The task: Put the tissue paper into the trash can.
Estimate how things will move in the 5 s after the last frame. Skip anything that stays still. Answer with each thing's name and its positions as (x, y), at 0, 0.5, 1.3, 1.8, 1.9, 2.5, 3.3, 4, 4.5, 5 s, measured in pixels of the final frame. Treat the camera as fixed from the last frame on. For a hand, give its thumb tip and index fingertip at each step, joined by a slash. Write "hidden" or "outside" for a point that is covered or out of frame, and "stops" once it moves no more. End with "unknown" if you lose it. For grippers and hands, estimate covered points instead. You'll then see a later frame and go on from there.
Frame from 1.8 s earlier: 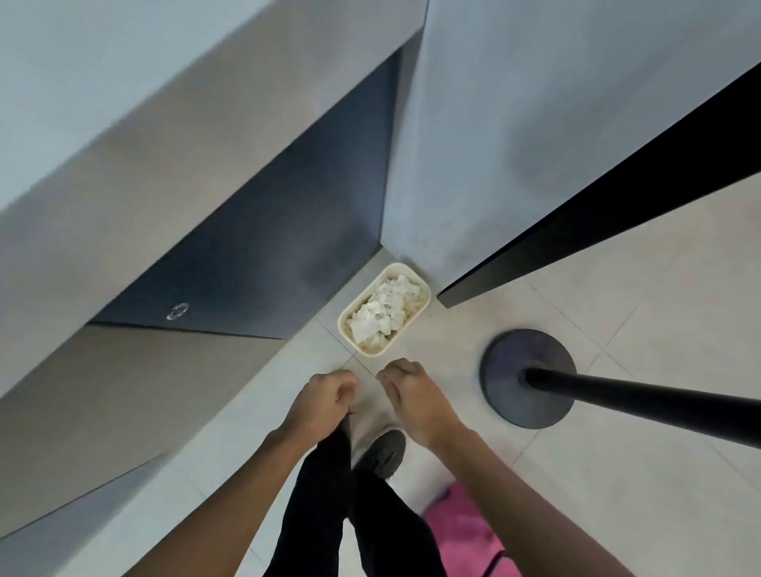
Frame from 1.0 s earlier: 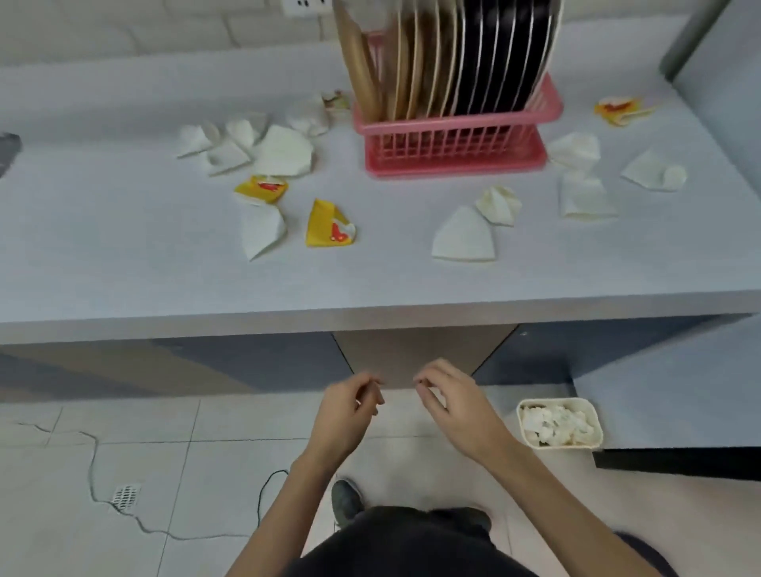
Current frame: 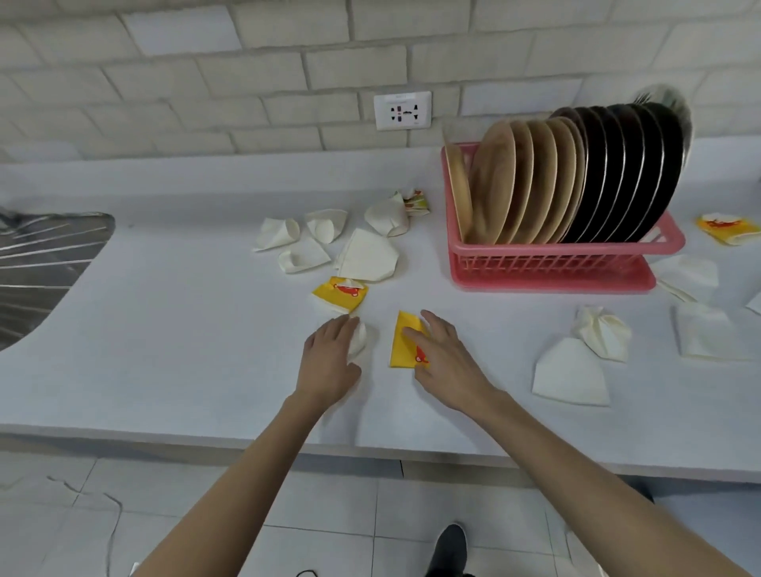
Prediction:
crushed white paper cup: (356, 340) (356, 333) (509, 422) outside outside outside outside (623, 565) (620, 554) (620, 554)
flattened yellow paper cup: (409, 341) (420, 333) (583, 459) outside outside outside outside outside outside (612, 543)
left hand: (351, 369)/(353, 321) (343, 341)/(355, 321) (513, 408)/(530, 394) outside/(750, 570) outside outside outside (626, 550)/(639, 556) (610, 560)/(628, 531) (605, 526)/(632, 526)
right hand: (423, 366)/(409, 329) (427, 341)/(421, 330) (599, 453)/(590, 452) outside outside outside outside outside outside (615, 560)/(614, 536)

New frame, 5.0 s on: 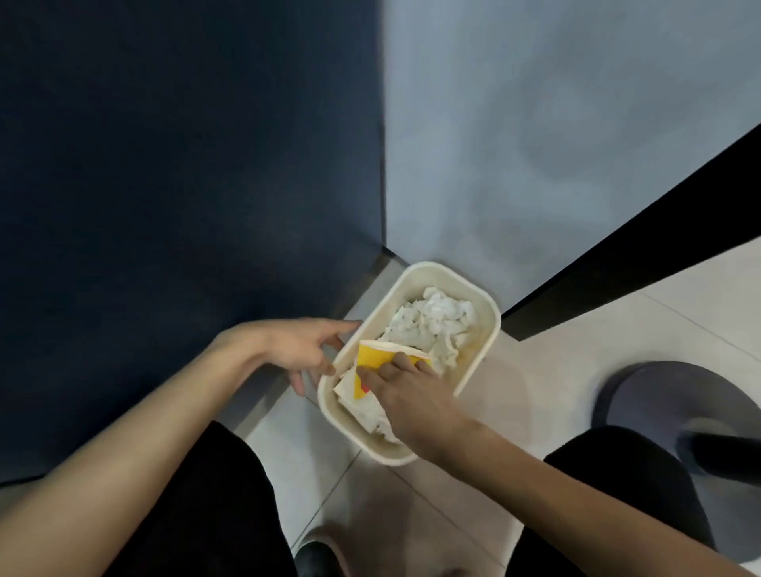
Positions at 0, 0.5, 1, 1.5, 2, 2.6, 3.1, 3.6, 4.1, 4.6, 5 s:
flattened yellow paper cup: (383, 366) (381, 382) (381, 380) (376, 388) (384, 384) stops
left hand: (334, 372)/(371, 321) (339, 366)/(348, 333) (337, 366)/(351, 346) (338, 367)/(349, 350) (340, 367)/(353, 349) (322, 368)/(330, 337) unknown
right hand: (387, 403)/(363, 366) (366, 409)/(366, 377) (378, 413)/(373, 375) (397, 393)/(379, 374) (396, 361)/(418, 306) (421, 343)/(417, 321) unknown

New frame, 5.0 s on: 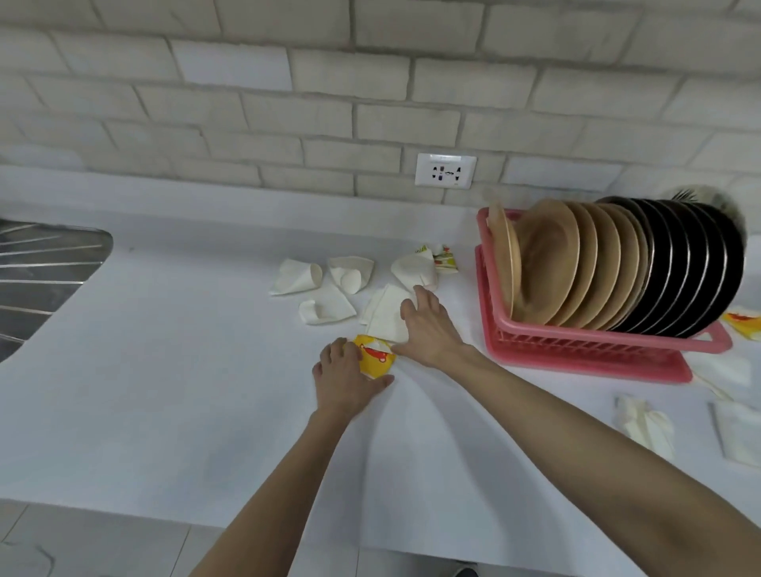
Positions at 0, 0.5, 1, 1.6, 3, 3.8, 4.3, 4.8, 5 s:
flattened yellow paper cup: (372, 356) (362, 383) (365, 406) (508, 520) outside outside outside stops
flattened white paper cup: (391, 314) (388, 321) (421, 367) (602, 496) outside outside outside stops
left hand: (391, 376)/(357, 353) (355, 383)/(344, 362) (365, 400)/(362, 393) (526, 519)/(518, 507) outside outside outside outside outside
right hand: (390, 348)/(407, 311) (404, 337)/(406, 318) (440, 376)/(442, 376) (650, 523)/(643, 525) outside outside outside outside outside

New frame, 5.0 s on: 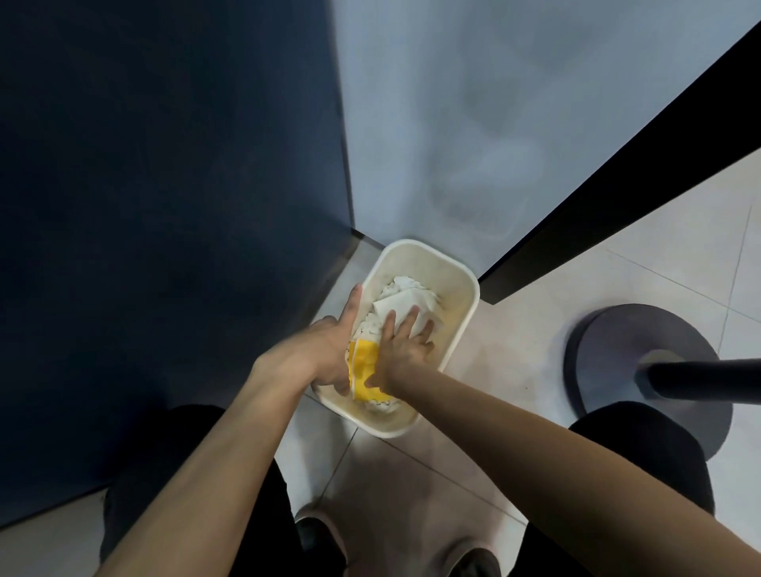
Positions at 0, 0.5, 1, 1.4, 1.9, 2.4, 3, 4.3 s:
left hand: (345, 392)/(359, 283) (363, 376)/(356, 279) (345, 415)/(362, 341) unknown
right hand: (361, 380)/(398, 309) (370, 372)/(406, 296) (443, 410)/(420, 350) unknown

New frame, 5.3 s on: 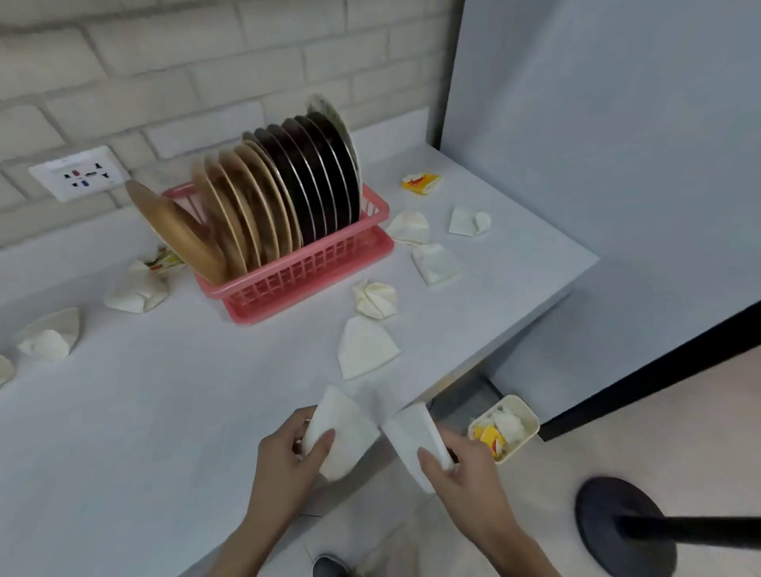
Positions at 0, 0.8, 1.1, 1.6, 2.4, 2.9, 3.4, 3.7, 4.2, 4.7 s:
crushed white paper cup: (340, 433) (520, 462) (518, 445) (497, 445) (485, 456) (491, 448) (484, 450) stops
crushed white paper cup: (417, 444) (613, 482) (599, 462) (567, 480) (518, 429) (506, 417) stops
left hand: (330, 436)/(333, 419) (532, 453)/(534, 436) (531, 428)/(536, 414) (507, 431)/(512, 428) (489, 437)/(493, 429) (501, 451)/(498, 437) (503, 456)/(491, 442) (499, 458)/(489, 443) (494, 452)/(488, 444) (499, 433)/(510, 430)
right hand: (420, 452)/(412, 455) (616, 492)/(610, 502) (602, 470)/(589, 468) (569, 488)/(558, 470) (528, 433)/(520, 430) (514, 421)/(510, 416) (513, 443)/(510, 428) (506, 440)/(507, 430) (506, 435)/(506, 423) (528, 434)/(521, 430)

